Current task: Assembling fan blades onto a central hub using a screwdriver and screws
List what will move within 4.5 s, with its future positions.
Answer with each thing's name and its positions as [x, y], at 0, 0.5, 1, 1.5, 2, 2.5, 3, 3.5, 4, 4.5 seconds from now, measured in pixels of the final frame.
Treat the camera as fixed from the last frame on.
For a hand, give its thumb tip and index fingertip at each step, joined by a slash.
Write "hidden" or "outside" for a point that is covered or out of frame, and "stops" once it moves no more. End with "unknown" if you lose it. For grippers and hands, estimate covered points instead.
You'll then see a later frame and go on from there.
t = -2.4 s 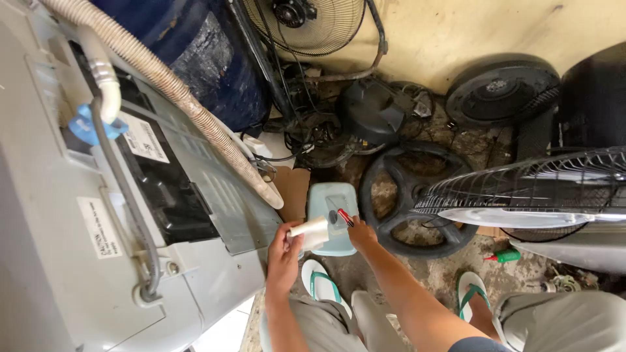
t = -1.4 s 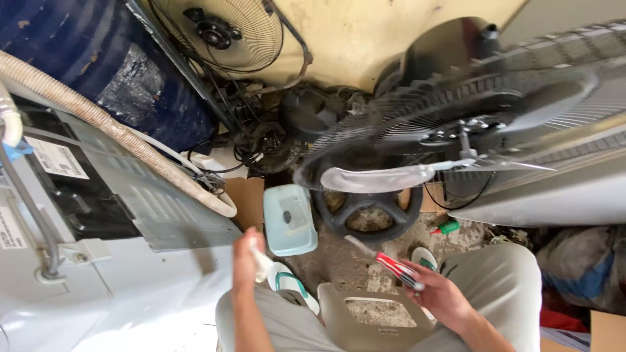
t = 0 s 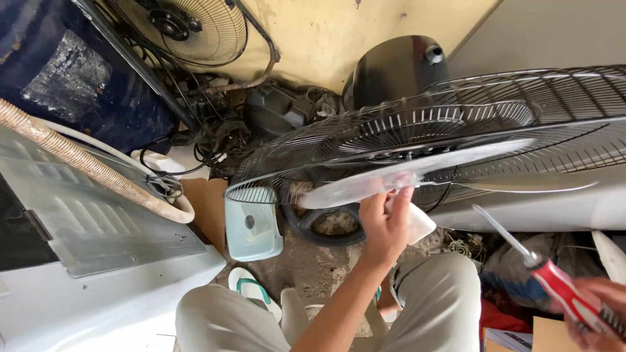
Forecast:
red, white and black screwdriver: [550, 278] [538, 215] [495, 185] [492, 188] [481, 175] [477, 167] [475, 169] [471, 170] [479, 172] [478, 170]
three-blade metal fan propeller: [406, 181] [388, 192] stops
left hand: [409, 192]/[401, 216] [398, 195]/[403, 209] [397, 195]/[399, 204] [395, 194]/[383, 214] [405, 190]/[400, 200] [406, 190]/[407, 181] [407, 192]/[406, 191] [406, 191]/[404, 183] [406, 192]/[406, 190] [407, 193]/[406, 196]
right hand: [582, 330]/[562, 287] [612, 253]/[582, 200] [526, 207]/[505, 168] [508, 201]/[502, 179] [494, 187]/[493, 150] [496, 175]/[491, 133] [492, 176]/[489, 144] [490, 174]/[484, 143] [494, 181]/[492, 146] [497, 170]/[523, 178]

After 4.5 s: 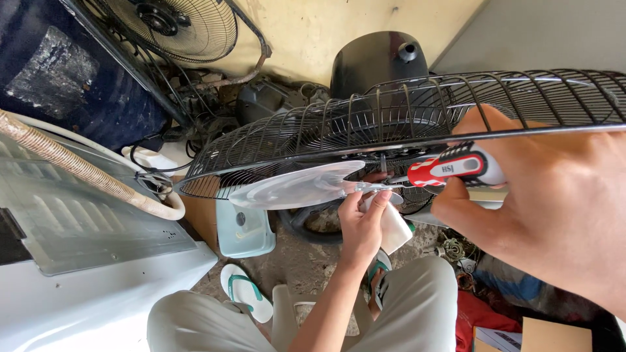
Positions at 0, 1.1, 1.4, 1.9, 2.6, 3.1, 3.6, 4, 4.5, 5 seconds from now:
red, white and black screwdriver: [440, 170] [411, 182] [410, 168] [438, 179] [437, 154] [427, 142] [427, 158] [436, 162] [439, 160] [449, 166]
white sponge with green backing: [394, 229] [393, 232] [393, 231] [391, 230] [388, 228] [382, 224] [380, 222] [381, 226] [385, 229] [389, 233]
left hand: [387, 192]/[387, 194] [387, 194]/[382, 214] [389, 195]/[383, 214] [385, 195]/[371, 218] [385, 192]/[377, 212] [381, 187]/[378, 192] [380, 185]/[380, 179] [379, 191]/[375, 202] [380, 192]/[379, 192] [378, 194]/[378, 188]
right hand: [459, 170]/[484, 178] [418, 183]/[464, 167] [453, 159]/[420, 133] [448, 145]/[505, 125] [413, 180]/[449, 109] [403, 146]/[435, 96] [449, 158]/[438, 128] [438, 173]/[462, 140] [429, 167]/[463, 121] [456, 171]/[473, 136]

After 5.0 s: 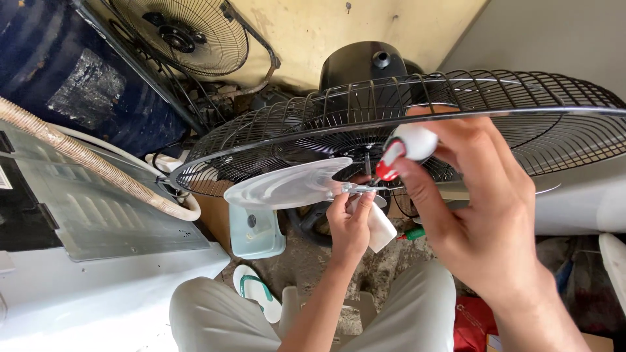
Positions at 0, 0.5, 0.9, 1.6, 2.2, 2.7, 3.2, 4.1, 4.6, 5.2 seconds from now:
red, white and black screwdriver: [396, 156] [408, 186] [415, 240] [342, 234] [276, 247] [258, 229] [253, 227] [257, 225] stops
three-blade metal fan propeller: [360, 189] [364, 212] [361, 229] [282, 270] [258, 310] [251, 311] [255, 308] [257, 298] [265, 301] [313, 302]
white sponge with green backing: [380, 230] [385, 246] [379, 261] [288, 308] [260, 345] [262, 344] [261, 343] [257, 325] [259, 327] [325, 351]
left hand: [369, 192]/[371, 187] [374, 210]/[375, 197] [367, 225]/[369, 215] [286, 274]/[289, 263] [264, 312]/[269, 303] [258, 319]/[260, 306] [259, 316]/[261, 305] [253, 302]/[254, 291] [264, 304]/[266, 295] [301, 297]/[308, 293]
right hand: [404, 161]/[414, 129] [407, 187]/[416, 156] [432, 228]/[454, 200] [387, 210]/[393, 196] [291, 235]/[293, 236] [268, 229]/[272, 226] [266, 243]/[269, 227] [327, 243]/[324, 246] [375, 304]/[364, 289] outside/[390, 348]

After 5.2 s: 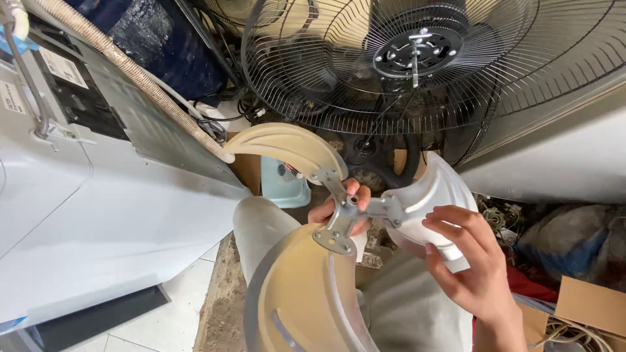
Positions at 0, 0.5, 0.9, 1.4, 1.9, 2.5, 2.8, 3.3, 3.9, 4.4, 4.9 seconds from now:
three-blade metal fan propeller: [350, 203] [388, 215] [383, 218] [365, 215] [364, 207] [348, 218] [339, 220] [325, 223] [303, 221] [296, 231] [293, 223]
white sponge with green backing: [359, 245] hidden hidden hidden [342, 253] [313, 265] [324, 260] [312, 258] [295, 253] [298, 261] [292, 254]
left hand: [340, 199]/[347, 196] [374, 211]/[382, 209] [381, 216]/[378, 213] [358, 232]/[356, 213] [359, 214]/[361, 203] [339, 229]/[344, 222] [340, 239]/[346, 227] [332, 221]/[341, 205] [305, 218]/[309, 208] [303, 246]/[299, 241] [299, 238]/[299, 233]
right hand: [433, 247]/[426, 226] [409, 250]/[411, 229] [422, 298]/[412, 273] [423, 293]/[405, 273] [428, 239]/[430, 234] [419, 225]/[415, 228] [402, 216]/[404, 229] [372, 212]/[369, 221] [324, 173]/[323, 179] [304, 183]/[294, 181] [293, 162]/[289, 162]

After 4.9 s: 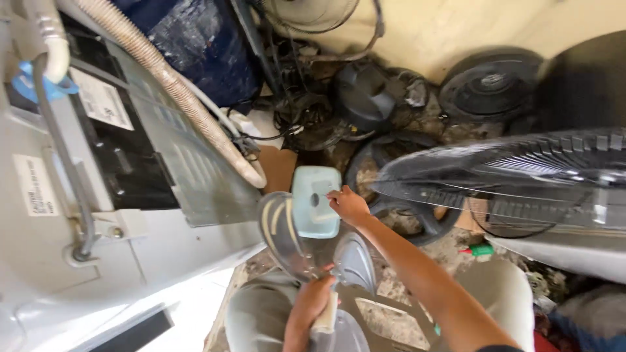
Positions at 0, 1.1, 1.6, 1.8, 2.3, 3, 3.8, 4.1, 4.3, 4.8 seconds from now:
red, white and black screwdriver: [331, 198] outside outside outside outside outside outside outside outside outside
three-blade metal fan propeller: [329, 275] outside [452, 337] [459, 341] outside outside [448, 350] outside [442, 350] [442, 348]
white sponge with green backing: [326, 313] outside outside outside outside outside outside outside outside outside
left hand: [335, 294]/[335, 287] outside/[495, 340] [463, 351]/[463, 311] [469, 346]/[474, 316] outside/[477, 323] outside/[471, 326] outside/[469, 320] outside/[468, 320] outside/[459, 318] [459, 351]/[462, 315]
right hand: [333, 200]/[327, 197] outside outside outside outside outside outside outside outside outside

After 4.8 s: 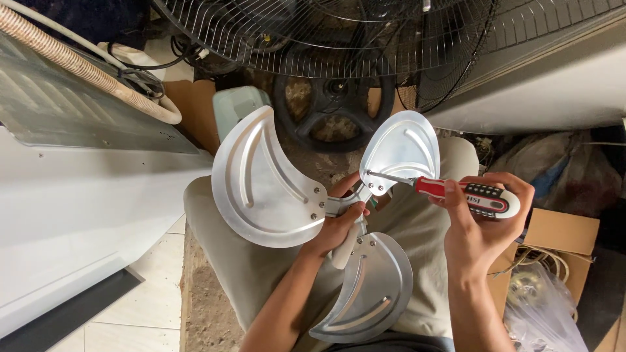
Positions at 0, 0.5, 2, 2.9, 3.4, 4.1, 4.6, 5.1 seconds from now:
red, white and black screwdriver: [444, 191] [444, 194] [439, 202] [440, 201] [441, 205] [431, 194] stops
right hand: [452, 180]/[488, 180] [454, 186]/[489, 189] [438, 195]/[475, 199] [445, 196]/[479, 200] [445, 200]/[478, 204] [429, 209]/[440, 189] [460, 191]/[460, 181] [461, 177]/[472, 177]

